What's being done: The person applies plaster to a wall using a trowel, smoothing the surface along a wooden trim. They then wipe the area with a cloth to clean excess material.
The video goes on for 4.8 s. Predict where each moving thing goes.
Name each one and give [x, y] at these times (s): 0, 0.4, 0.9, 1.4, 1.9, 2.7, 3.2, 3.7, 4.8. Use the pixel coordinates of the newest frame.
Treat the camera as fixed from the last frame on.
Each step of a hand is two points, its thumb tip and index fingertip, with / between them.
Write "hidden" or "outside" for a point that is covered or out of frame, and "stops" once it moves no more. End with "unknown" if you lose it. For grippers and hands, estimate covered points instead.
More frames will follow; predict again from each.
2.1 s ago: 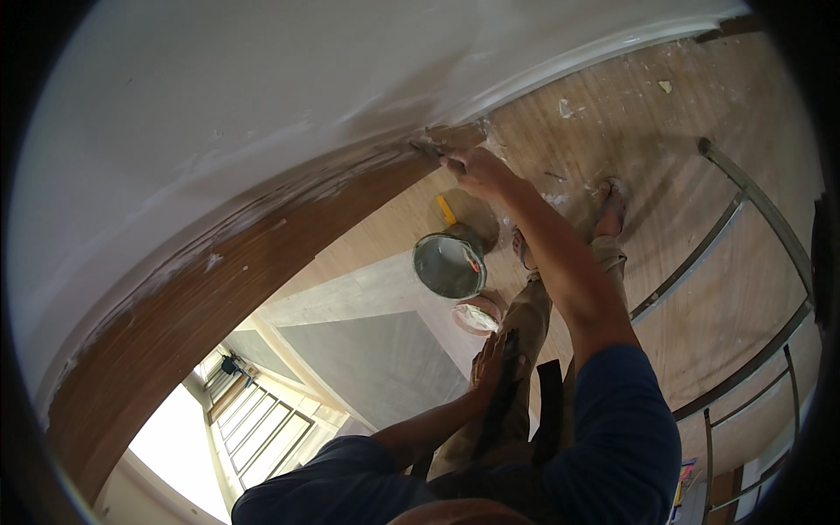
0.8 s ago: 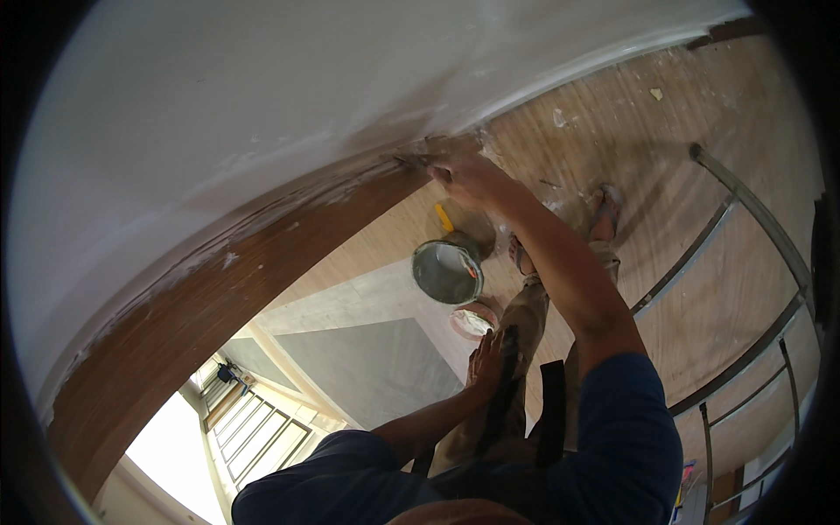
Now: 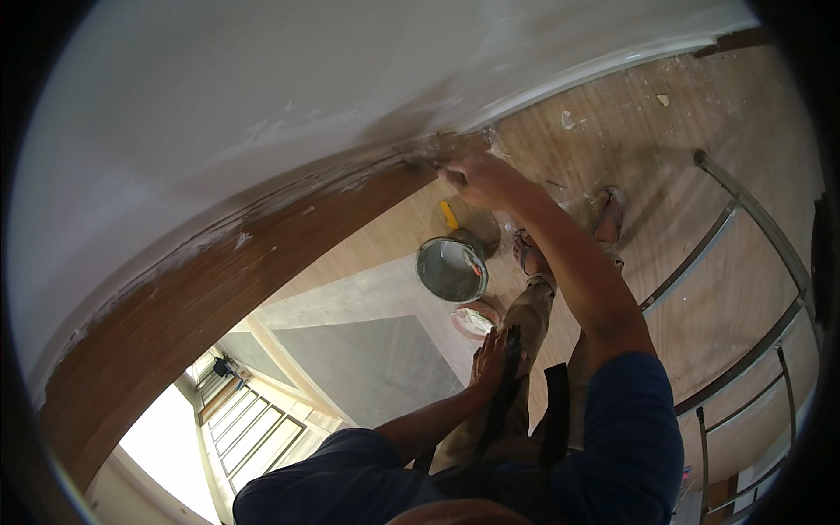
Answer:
metal putty knife: [427, 163] [426, 174] [411, 158] [410, 173] [406, 169] [412, 159] [404, 174] [398, 184] [400, 168]
left hand: [523, 355]/[501, 328] [523, 357]/[502, 329] [523, 354]/[504, 327] [514, 355]/[504, 326] [515, 369]/[498, 337] [458, 387]/[434, 364] [447, 389]/[421, 366] [435, 388]/[408, 367] unknown
right hand: [446, 179]/[443, 169] [442, 182]/[439, 170] [430, 177]/[431, 173] [426, 184]/[426, 174] [423, 182]/[422, 169] [426, 172]/[427, 162] [419, 186]/[418, 175] [413, 196]/[415, 186] [413, 179]/[408, 162]

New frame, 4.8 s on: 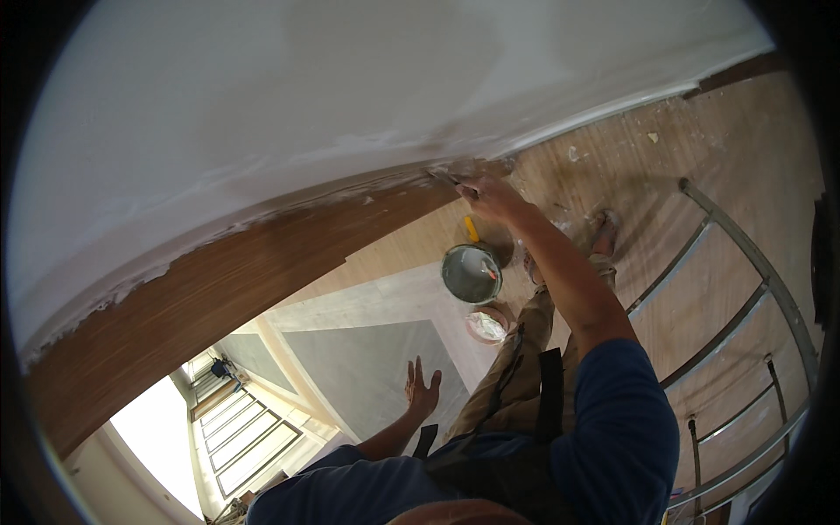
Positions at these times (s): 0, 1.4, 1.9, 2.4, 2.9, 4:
metal putty knife: [449, 180] [439, 196] [436, 178] [430, 196] [425, 193] [417, 190]
right hand: [458, 188]/[454, 176] [449, 203]/[450, 196] [447, 193]/[449, 188] [440, 202]/[441, 195] [436, 206]/[440, 197] [426, 204]/[428, 194]

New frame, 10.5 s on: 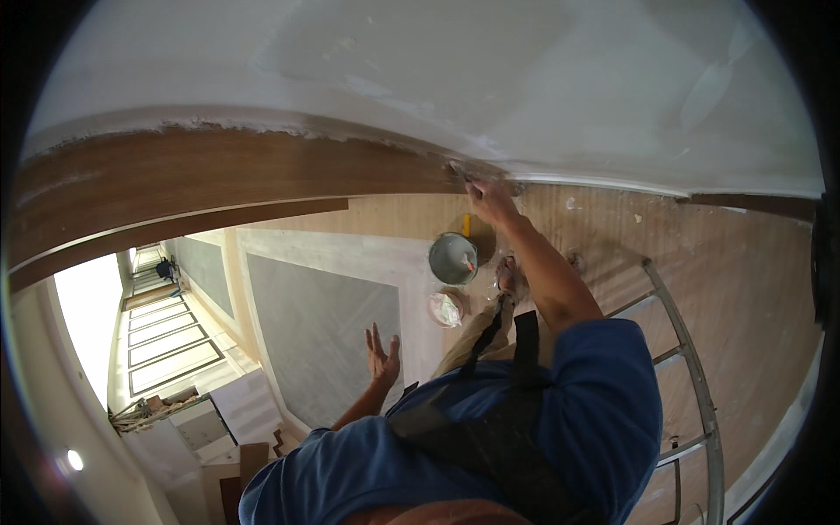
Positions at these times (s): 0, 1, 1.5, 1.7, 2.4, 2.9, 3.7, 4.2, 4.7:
metal putty knife: [462, 175] [438, 181] [427, 176] [423, 175] [411, 162] [400, 168] [370, 168] [361, 154] [332, 161]
right hand: [466, 185]/[466, 182] [442, 193]/[446, 188] [432, 188]/[435, 181] [427, 186]/[432, 178] [418, 183]/[422, 177] [404, 181]/[416, 177] [379, 183]/[395, 175] [364, 180]/[385, 174] [343, 181]/[366, 173]

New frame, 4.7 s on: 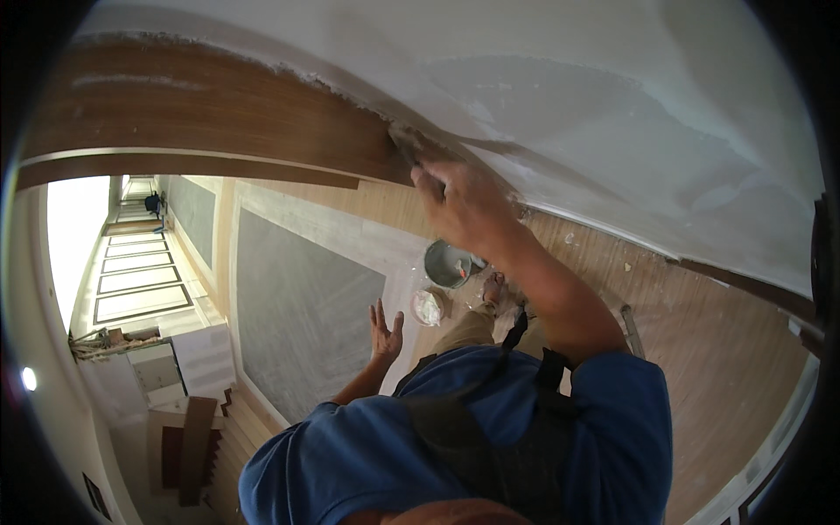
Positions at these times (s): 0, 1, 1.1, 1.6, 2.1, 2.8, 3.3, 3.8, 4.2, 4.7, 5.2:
metal putty knife: [407, 148] [415, 140] [402, 146] [389, 123] [369, 114] [326, 95] [298, 100] [302, 93] [497, 260] [472, 271] [474, 267]
right hand: [417, 171]/[431, 168] [415, 164]/[433, 162] [408, 165]/[427, 163] [387, 159]/[409, 155] [367, 146]/[393, 142] [324, 135]/[359, 135] [301, 130]/[340, 140] [329, 165]/[359, 139] [487, 271]/[498, 264] [465, 285]/[473, 278] [469, 270]/[471, 261]

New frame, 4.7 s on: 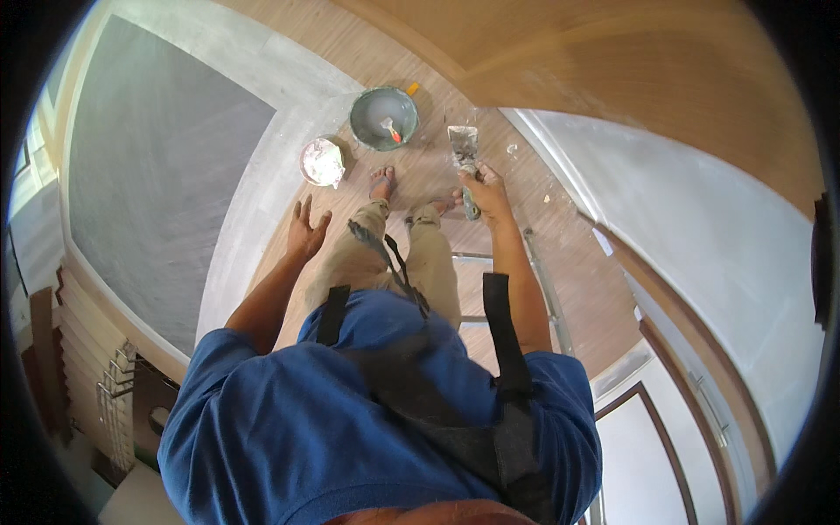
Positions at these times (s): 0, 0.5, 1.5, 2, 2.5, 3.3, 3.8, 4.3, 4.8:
metal putty knife: [465, 157] [411, 136] hidden hidden hidden [480, 151] [480, 151] [480, 151] hidden
paintbrush with orange-red handle: [391, 130] [391, 130] [401, 126] hidden hidden [532, 109] [422, 129] [389, 125] [550, 131]
left hand: [330, 214]/[309, 196] [370, 255]/[355, 237] [347, 233]/[331, 210] [308, 174]/[287, 149] [335, 205]/[313, 171] [347, 216]/[338, 186] [345, 224]/[346, 198] [346, 229]/[342, 201] [355, 221]/[351, 193]
right hand: [460, 175]/[462, 167] [409, 140]/[412, 129] [406, 152]/[405, 144] unknown

